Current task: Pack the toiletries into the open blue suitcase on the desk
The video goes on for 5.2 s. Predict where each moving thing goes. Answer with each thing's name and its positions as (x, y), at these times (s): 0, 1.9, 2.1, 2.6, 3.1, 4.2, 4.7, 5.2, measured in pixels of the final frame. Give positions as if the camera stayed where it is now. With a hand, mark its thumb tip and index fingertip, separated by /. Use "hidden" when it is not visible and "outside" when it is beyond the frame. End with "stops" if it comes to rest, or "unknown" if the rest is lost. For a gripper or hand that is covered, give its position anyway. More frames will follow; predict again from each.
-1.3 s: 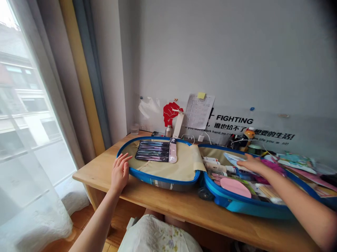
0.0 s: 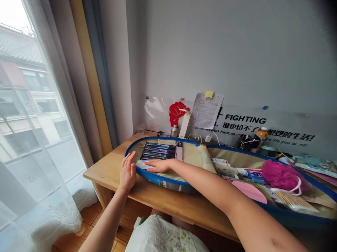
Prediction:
magenta bath pouf: (283, 176) (278, 172) (243, 140) (146, 145) (138, 150) (141, 150) stops
right hand: (145, 171)/(143, 163) (259, 160)/(262, 150) (240, 138)/(244, 132) (145, 140)/(148, 138) (142, 151)/(139, 144) unknown

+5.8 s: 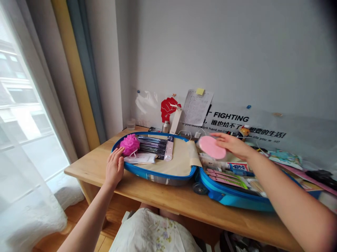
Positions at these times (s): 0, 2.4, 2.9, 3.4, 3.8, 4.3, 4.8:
pink oval sponge: (212, 147) (140, 159) stops
toothpaste tube: (236, 167) (236, 167) (232, 166) (230, 164) (224, 140) (151, 148) (146, 154)
right hand: (212, 143)/(207, 137) (226, 163)/(222, 162) (234, 163)/(232, 164) (229, 156)/(232, 158) (224, 140)/(223, 137) (152, 149)/(152, 147) (146, 156)/(147, 153)

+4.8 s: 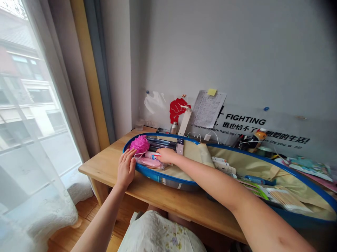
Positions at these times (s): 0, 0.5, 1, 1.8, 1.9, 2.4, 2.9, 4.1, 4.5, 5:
small blue bottle: (259, 181) (259, 181) (259, 181) (252, 166) (245, 156) (177, 165) (172, 165) (177, 164) (174, 166) (174, 165)
right hand: (156, 158)/(156, 155) (190, 139)/(188, 140) unknown

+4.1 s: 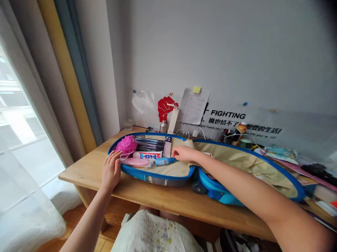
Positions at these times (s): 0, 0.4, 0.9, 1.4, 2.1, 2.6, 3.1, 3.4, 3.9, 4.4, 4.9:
small blue bottle: (165, 162) (162, 163) (162, 162) (172, 157) (164, 163) (167, 151) (161, 161) stops
right hand: (176, 159)/(172, 157) (171, 167)/(167, 162) (173, 163)/(169, 159) (167, 151)/(159, 150) (165, 165)/(160, 161) (167, 152)/(165, 148) (164, 160)/(164, 158) (169, 163)/(163, 160) (168, 161)/(165, 159) (197, 139)/(195, 140) (223, 174)/(220, 171)

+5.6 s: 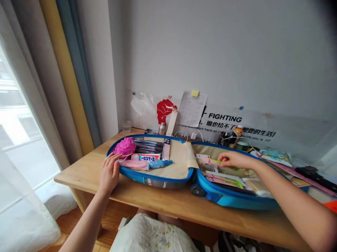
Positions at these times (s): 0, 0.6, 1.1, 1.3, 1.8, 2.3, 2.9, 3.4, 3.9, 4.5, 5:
slim pink and green packet: (212, 161) (167, 146) (163, 150) stops
slim pink and green packet: (222, 177) (222, 177) (222, 177) (222, 177) (222, 177) (222, 177) (222, 177) (222, 177) (221, 176) (217, 148) (170, 145)
right hand: (218, 165)/(219, 163) (165, 144)/(166, 146) (163, 153)/(167, 155) (163, 157)/(167, 159) (164, 162)/(162, 153) (163, 164)/(159, 148) (165, 162)/(159, 153) (200, 154)/(196, 155) (222, 178)/(218, 177) (213, 149)/(214, 149) (169, 141)/(171, 143)

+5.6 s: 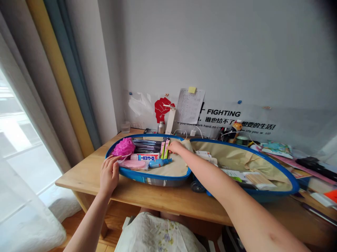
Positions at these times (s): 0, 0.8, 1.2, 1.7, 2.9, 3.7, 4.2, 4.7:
slim pink and green packet: (224, 177) (224, 177) (222, 176) (220, 173) (171, 143) (169, 149) stops
right hand: (167, 148)/(169, 153) (209, 160)/(209, 160) (224, 178)/(220, 173) (221, 176)/(222, 172) (170, 139)/(171, 140) (168, 147)/(169, 143) (216, 137)/(210, 136) (220, 166)/(217, 163)

